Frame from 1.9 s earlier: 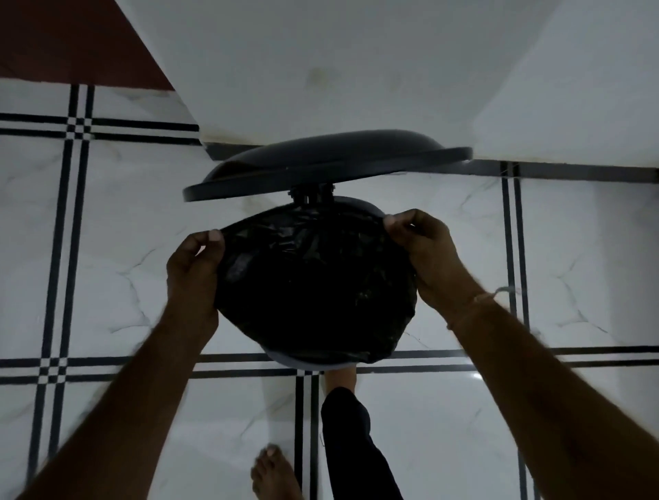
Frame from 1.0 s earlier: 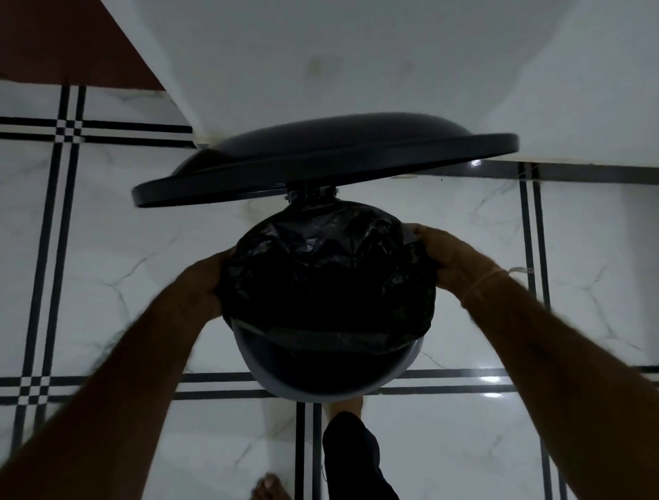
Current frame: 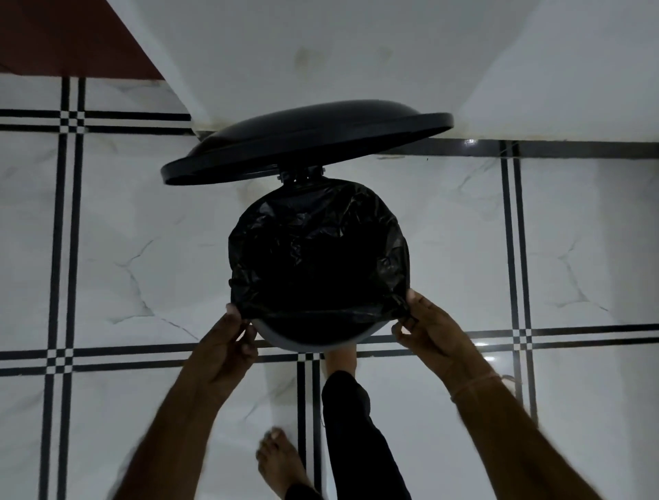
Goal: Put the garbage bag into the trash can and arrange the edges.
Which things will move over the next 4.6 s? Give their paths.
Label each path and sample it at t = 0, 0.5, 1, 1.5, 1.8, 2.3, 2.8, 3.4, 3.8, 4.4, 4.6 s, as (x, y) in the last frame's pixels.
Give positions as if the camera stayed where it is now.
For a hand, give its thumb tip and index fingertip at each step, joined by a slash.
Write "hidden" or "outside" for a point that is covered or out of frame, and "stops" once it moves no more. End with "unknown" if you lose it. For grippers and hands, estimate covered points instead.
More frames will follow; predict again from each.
black garbage bag: (318, 253) (317, 259) (314, 267) (315, 262) (316, 262) (315, 266) (315, 265) (315, 266) (317, 263) (321, 260) (321, 260)
left hand: (236, 305)/(248, 304) (234, 309)/(245, 310) (264, 349)/(268, 350) (304, 350)/(304, 359) (330, 348)/(329, 354) (284, 352)/(299, 355) (286, 355)/(298, 355) (263, 344)/(272, 352) (280, 344)/(276, 345) (287, 344)/(280, 339) (293, 334)/(280, 335)
right hand: (407, 293)/(399, 294) (402, 304)/(396, 306) (378, 342)/(367, 355) (369, 355)/(346, 359) (361, 356)/(331, 358) (362, 350)/(343, 357) (337, 350)/(321, 353) (369, 336)/(353, 338) (379, 330)/(365, 339) (416, 286)/(404, 292) (415, 271)/(401, 278)

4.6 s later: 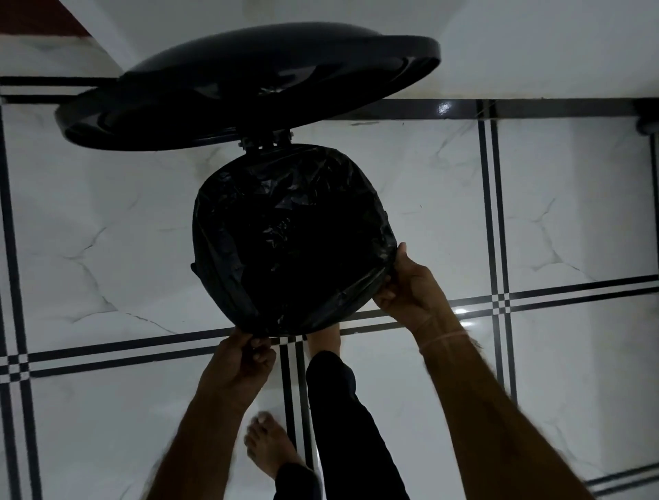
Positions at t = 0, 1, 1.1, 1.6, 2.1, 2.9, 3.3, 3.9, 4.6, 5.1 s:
left hand: (268, 321)/(254, 323) (200, 283)/(229, 277) (200, 286)/(231, 277) (215, 283)/(221, 285) (200, 190)/(214, 197) (200, 282)/(231, 278) (207, 289)/(226, 277) (207, 290)/(227, 277) (245, 319)/(257, 311) (269, 318)/(272, 314)
right hand: (396, 244)/(381, 253) (389, 246)/(370, 245) (382, 246)/(365, 245) (376, 266)/(370, 266) (351, 153)/(349, 169) (258, 241)/(263, 230) (276, 256)/(285, 247) (299, 252)/(297, 238) (390, 253)/(366, 261) (369, 272)/(363, 270)

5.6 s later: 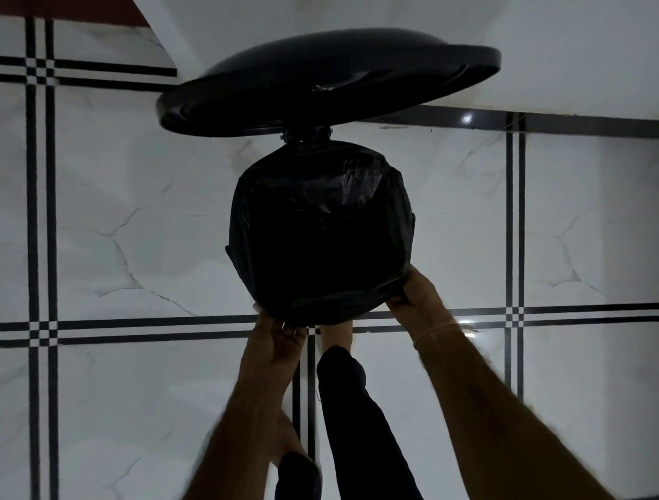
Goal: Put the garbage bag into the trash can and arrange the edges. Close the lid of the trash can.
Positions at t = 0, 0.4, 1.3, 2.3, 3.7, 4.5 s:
round black trash can lid: (328, 82) (328, 82) (328, 82) (328, 82) (327, 77) (323, 248)
left hand: (270, 300)/(285, 294) (266, 297)/(280, 292) (220, 250)/(239, 259) (235, 164)/(250, 186) (146, 71)/(177, 83) (296, 298)/(217, 232)
right hand: (394, 264)/(387, 267) (415, 260)/(387, 264) (410, 214)/(397, 237) (301, 189)/(301, 183) outside/(430, 46) (384, 253)/(412, 202)

